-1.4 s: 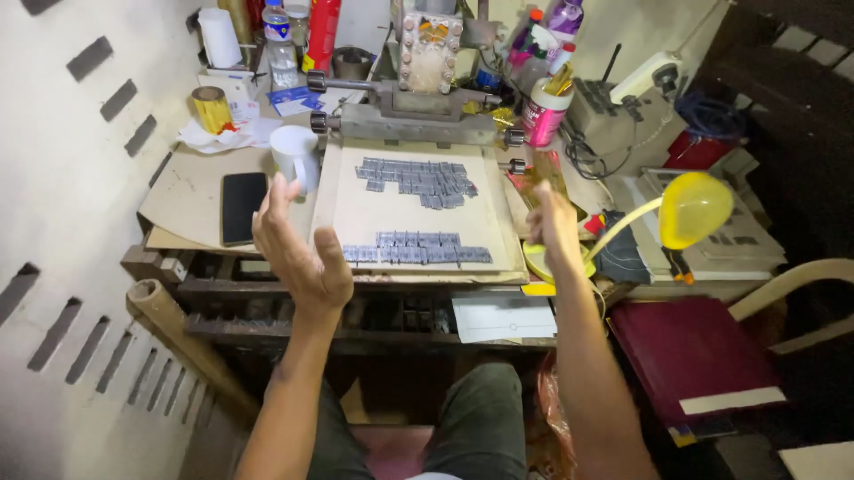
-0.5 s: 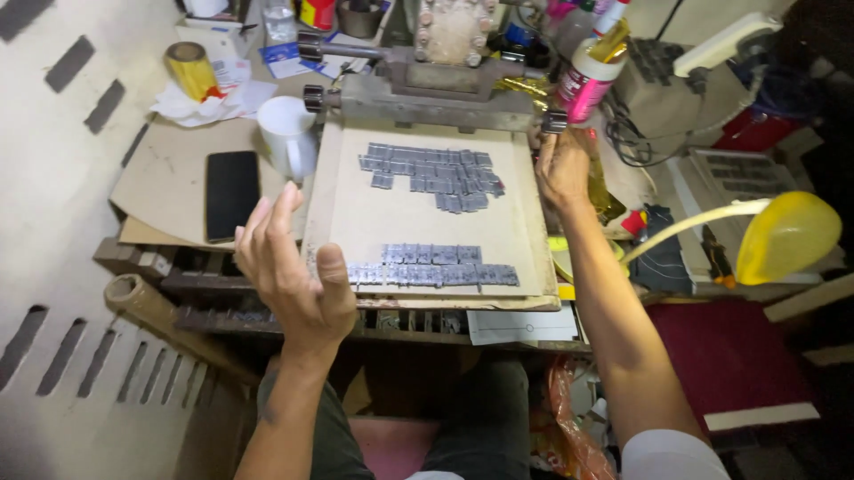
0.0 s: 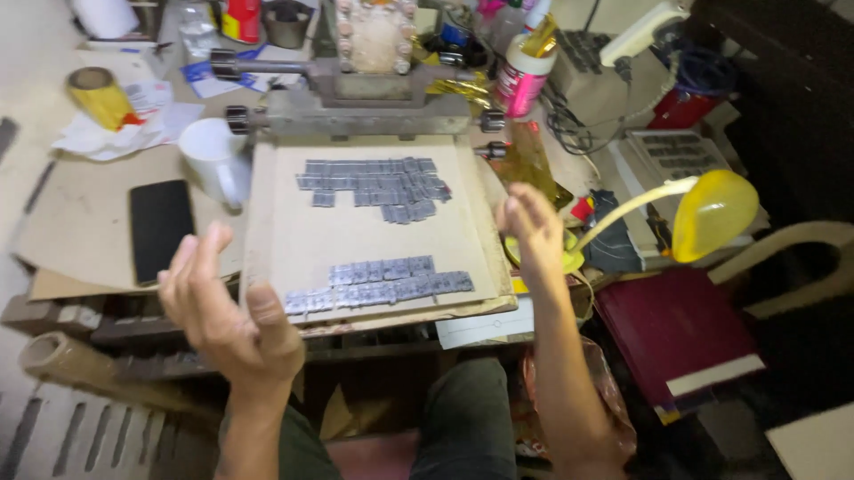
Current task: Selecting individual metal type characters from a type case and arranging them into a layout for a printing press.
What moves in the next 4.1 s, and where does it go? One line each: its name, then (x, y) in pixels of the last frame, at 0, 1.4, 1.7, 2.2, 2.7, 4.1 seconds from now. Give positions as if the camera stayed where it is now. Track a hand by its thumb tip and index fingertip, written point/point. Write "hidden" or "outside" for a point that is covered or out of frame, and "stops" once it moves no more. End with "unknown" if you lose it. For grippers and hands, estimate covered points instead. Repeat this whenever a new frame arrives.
crinkled gold foil sheet: (528, 157) (528, 157) (511, 158) (509, 155) (495, 147) (482, 85)
left hand: (255, 292)/(225, 235) (261, 164)/(237, 124) (267, 159)/(247, 127) (273, 158)/(255, 129) (287, 158)/(266, 131) (305, 150)/(282, 130)
right hand: (509, 205)/(503, 196) (547, 169)/(564, 159) (501, 184)/(521, 172) (515, 194)/(511, 185) (523, 161)/(534, 135) (495, 71)/(483, 69)

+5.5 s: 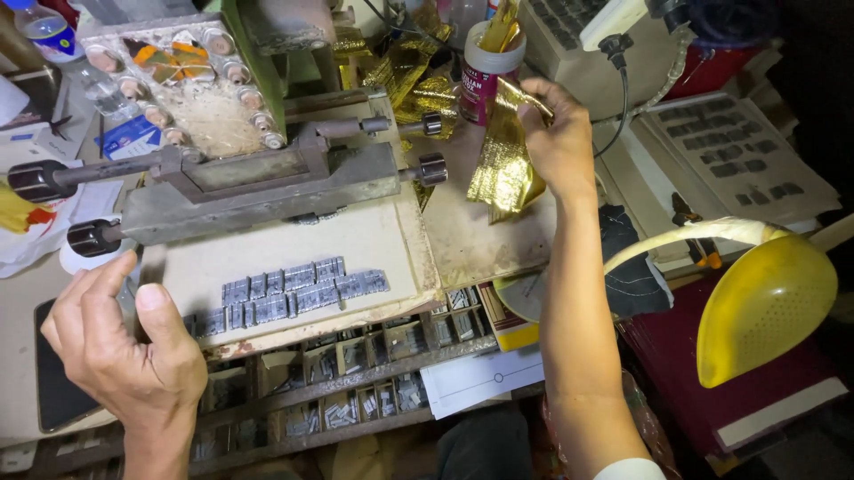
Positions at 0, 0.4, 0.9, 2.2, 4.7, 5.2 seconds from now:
long gold foil strip: (507, 153) (519, 182) (512, 135) (509, 157) stops
short used gold foil piece: hidden hidden hidden hidden (444, 209) (453, 180)
right hand: (523, 106)/(517, 90) (533, 145)/(523, 140) (526, 104)/(536, 79) unknown

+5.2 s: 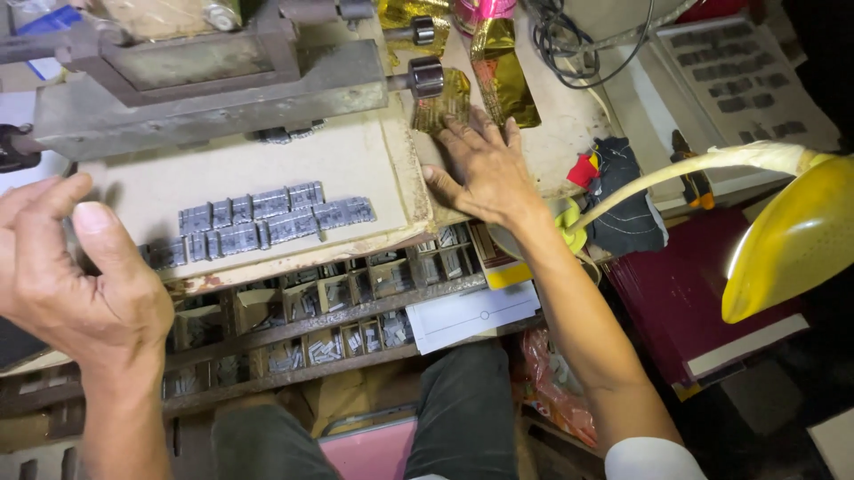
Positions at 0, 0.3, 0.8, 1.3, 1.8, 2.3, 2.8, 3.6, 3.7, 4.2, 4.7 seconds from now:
yellow gooseneck desk lamp: (681, 168) (681, 168) (681, 168) (681, 168) (681, 168) (681, 168) (681, 168) (681, 168) (681, 168) (693, 271) (749, 349)
wooden type case drawer: (300, 300) (300, 300) (300, 300) (300, 300) (300, 300) (300, 300) (300, 300) (295, 301) (303, 305) (286, 364) (278, 415)
maroon and gold printed card: (499, 264) (499, 264) (499, 264) (499, 264) (499, 264) (499, 264) (499, 264) (499, 264) (499, 264) (516, 263) (537, 320)
left hand: (86, 208)/(88, 179) (91, 214)/(89, 181) (90, 209)/(80, 179) (106, 209)/(88, 176) (63, 230)/outside (128, 444)/(88, 431) (161, 393)/(134, 394) (165, 339)/(163, 343) (167, 343)/(166, 346) (160, 435)/(151, 433) outside
right hand: (426, 171)/(435, 132) (430, 161)/(441, 123) outside outside (480, 219)/(469, 244) (552, 297)/(534, 293) (541, 265)/(526, 270) (541, 262)/(538, 257) (545, 265)/(538, 264) (570, 331)/(562, 315) (590, 393)/(579, 376)

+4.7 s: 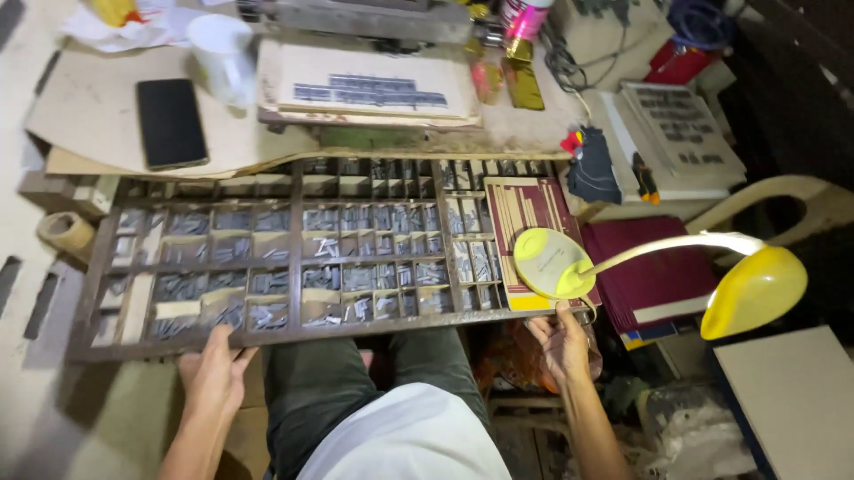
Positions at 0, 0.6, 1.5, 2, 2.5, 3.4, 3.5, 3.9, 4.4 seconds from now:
yellow gooseneck desk lamp: (667, 244) (683, 290) (744, 76) (635, 43) (629, 18) (613, 37) (608, 41) stops
maroon and gold printed card: (531, 227) (528, 262) stops
left hand: (229, 326)/(222, 338) (225, 344)/(216, 360) unknown
right hand: (560, 303)/(552, 298) (564, 343)/(569, 342) (632, 132)/(638, 141) (582, 91)/(585, 94) (651, 65)/outside outside (657, 3)/outside (491, 151)/(489, 138) (410, 96)/(411, 90)

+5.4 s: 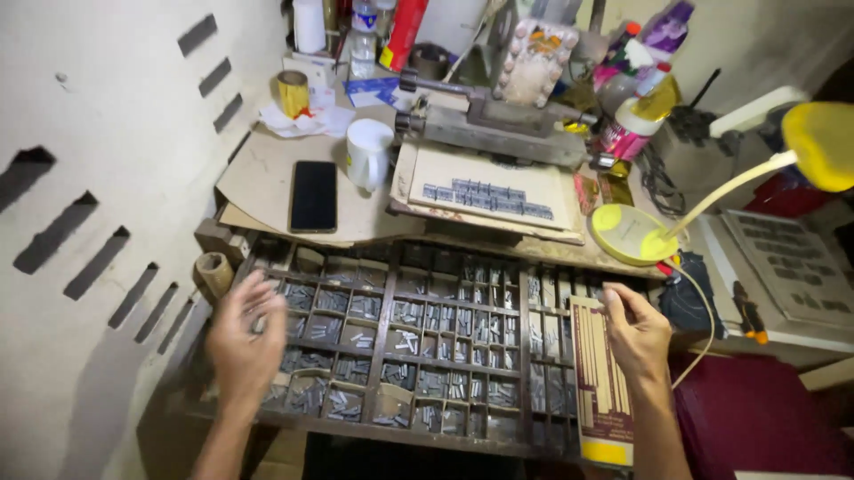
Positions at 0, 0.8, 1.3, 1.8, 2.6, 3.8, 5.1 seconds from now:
left hand: (281, 301)/(267, 274) (408, 213)/(407, 188) (396, 228)/(386, 190) (404, 213)/(399, 185) (368, 163)/(367, 157) (449, 207)/(451, 195) (347, 203)/(293, 189)
right hand: (608, 293)/(604, 285) (560, 197)/(562, 180) (548, 195)/(553, 181) (513, 221)/(506, 199) (488, 209)/(481, 197) (472, 214)/(468, 201) (549, 171)/(545, 171)

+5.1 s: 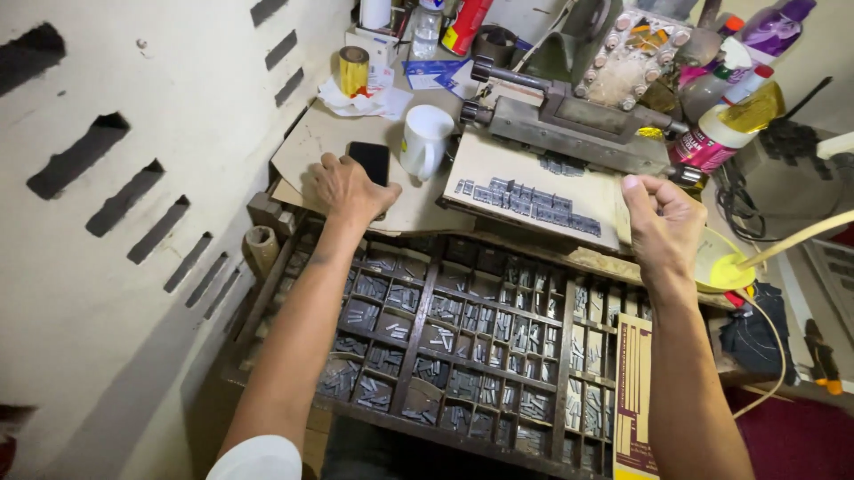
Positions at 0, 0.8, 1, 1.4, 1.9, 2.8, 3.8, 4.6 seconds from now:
smartphone: (366, 173) (317, 148) (310, 152) stops
left hand: (398, 188)/(346, 169) (359, 146)/(326, 110) (460, 186)/(460, 161) (511, 219)/(509, 196) (514, 219)/(510, 200) (503, 194)/(504, 173) (463, 176)/(461, 170) (523, 209)/(527, 186)
right hand: (629, 180)/(623, 180) (576, 201)/(569, 192) (562, 211)/(553, 200) (641, 168)/(615, 163) (534, 204)/(529, 191) (531, 197)/(527, 182) (517, 188)/(512, 182) (622, 213)/(618, 219)

